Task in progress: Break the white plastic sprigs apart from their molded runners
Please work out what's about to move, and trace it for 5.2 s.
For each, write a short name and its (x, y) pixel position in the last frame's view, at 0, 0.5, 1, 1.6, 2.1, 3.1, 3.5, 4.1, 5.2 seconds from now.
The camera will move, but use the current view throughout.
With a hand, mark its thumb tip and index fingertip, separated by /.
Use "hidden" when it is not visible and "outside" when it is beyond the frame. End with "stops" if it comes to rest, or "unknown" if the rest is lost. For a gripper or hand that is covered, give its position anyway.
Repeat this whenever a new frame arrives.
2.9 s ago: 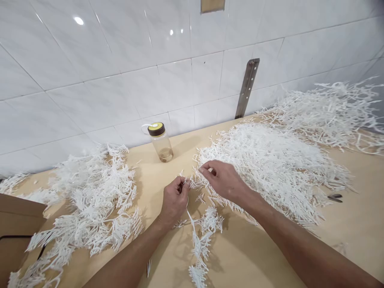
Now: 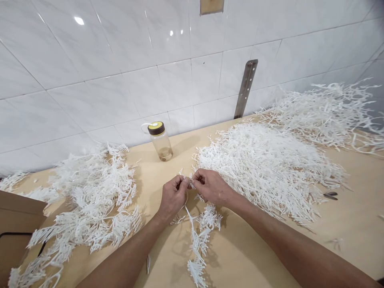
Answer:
left hand: (189, 178)/(190, 187) (190, 180)/(190, 185) (187, 181)/(186, 189) (188, 177)/(187, 186) (189, 177)/(189, 179) (187, 179)/(189, 183) (184, 175)/(183, 182) (187, 175)/(184, 180) (184, 174)/(183, 179)
right hand: (194, 181)/(195, 185) (194, 182)/(194, 184) (196, 183)/(194, 185) (206, 165)/(206, 167) (192, 179)/(192, 184) (191, 182)/(191, 182) (192, 178)/(194, 179) (190, 173)/(191, 173) (193, 176)/(193, 180)

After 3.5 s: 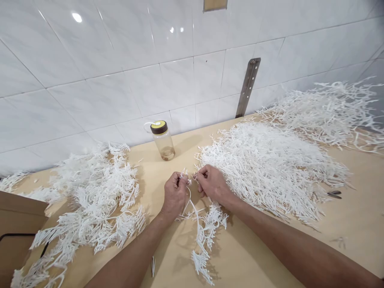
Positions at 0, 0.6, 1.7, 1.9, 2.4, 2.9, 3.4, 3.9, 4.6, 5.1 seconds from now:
white plastic branched runner with sprigs: (202, 226) (202, 222) (202, 223) (204, 219) (198, 211) (199, 200) (196, 189) (186, 176) (188, 176) (215, 196)
left hand: (188, 175)/(187, 182) (191, 175)/(188, 179) (188, 174)/(187, 178) (191, 171)/(189, 179) (186, 171)/(183, 170) (177, 167)/(177, 165) (209, 195)/(209, 185) (187, 173)/(182, 172) (202, 182)/(198, 182) (214, 206)/(216, 190)
right hand: (195, 178)/(197, 179) (194, 173)/(194, 173) (196, 176)/(197, 180) (198, 167)/(200, 170) (192, 178)/(193, 182) (193, 180)/(196, 187) (195, 174)/(191, 174) (218, 151)/(216, 153) (194, 172)/(194, 176) (200, 174)/(203, 180)

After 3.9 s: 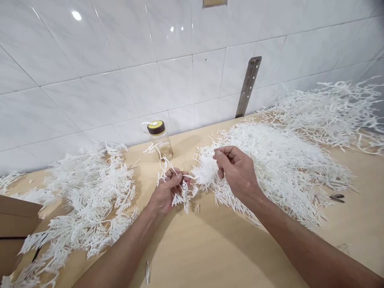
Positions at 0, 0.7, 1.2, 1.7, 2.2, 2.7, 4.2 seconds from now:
white plastic branched runner with sprigs: (183, 178) (184, 178) (213, 199) (212, 203) (194, 199) (191, 205) (187, 202)
left hand: (184, 175)/(179, 173) (199, 185)/(196, 184) (212, 210)/(214, 193) (204, 210)/(211, 206) (194, 182)/(192, 185) (193, 179)/(192, 180) (189, 177)/(186, 176)
right hand: (216, 153)/(214, 155) (191, 174)/(191, 178) (197, 176)/(201, 182) (195, 178)/(201, 182) (196, 179)/(196, 182) (194, 180)/(193, 182) (194, 172)/(198, 175)

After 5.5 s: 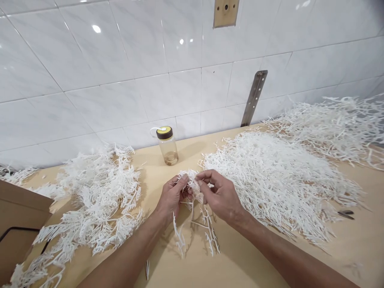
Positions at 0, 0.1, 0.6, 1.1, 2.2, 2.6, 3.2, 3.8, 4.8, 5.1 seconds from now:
left hand: (189, 176)/(189, 181) (190, 176)/(190, 182) (199, 185)/(193, 187) (195, 185)/(187, 180) (193, 180)/(190, 184) (192, 178)/(189, 185) (192, 180)/(190, 189) (193, 181)/(190, 190) stops
right hand: (199, 181)/(197, 178) (201, 175)/(201, 176) (199, 177)/(202, 184) (197, 178)/(200, 184) (196, 179)/(198, 186) (195, 179)/(195, 184) (199, 185)/(200, 188) stops

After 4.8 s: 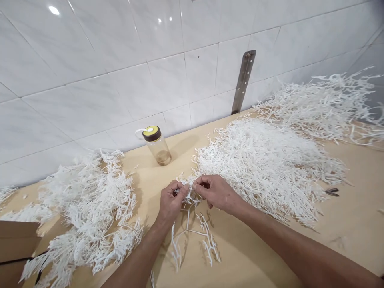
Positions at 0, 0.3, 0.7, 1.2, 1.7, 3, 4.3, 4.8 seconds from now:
right hand: (194, 187)/(194, 193) (197, 186)/(196, 190) (195, 183)/(197, 187) (193, 179)/(194, 187) (194, 187)/(193, 192) (203, 166)/(204, 171) (194, 187)/(190, 189) (196, 185)/(194, 189)

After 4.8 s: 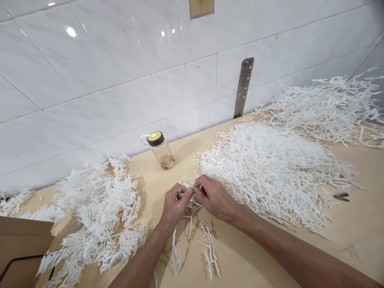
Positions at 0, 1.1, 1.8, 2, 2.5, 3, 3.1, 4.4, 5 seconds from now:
white plastic branched runner with sprigs: (192, 222) (190, 226) (187, 228) (186, 225) (183, 215) (176, 220) (177, 221) (186, 232) (188, 233)
left hand: (193, 189)/(189, 199) (193, 190)/(191, 198) (198, 195)/(196, 199) (193, 193)/(193, 194) (183, 185)/(183, 191) (183, 185)/(182, 189) (184, 186)/(184, 190) (196, 194)/(192, 203) (197, 195)/(193, 204)
right hand: (198, 188)/(196, 191) (198, 186)/(195, 191) (207, 180)/(204, 182) (205, 181)/(199, 178) (204, 185)/(200, 188) (197, 214)/(195, 220) (197, 212)/(196, 218) (200, 189)/(197, 194) (198, 189)/(196, 193)

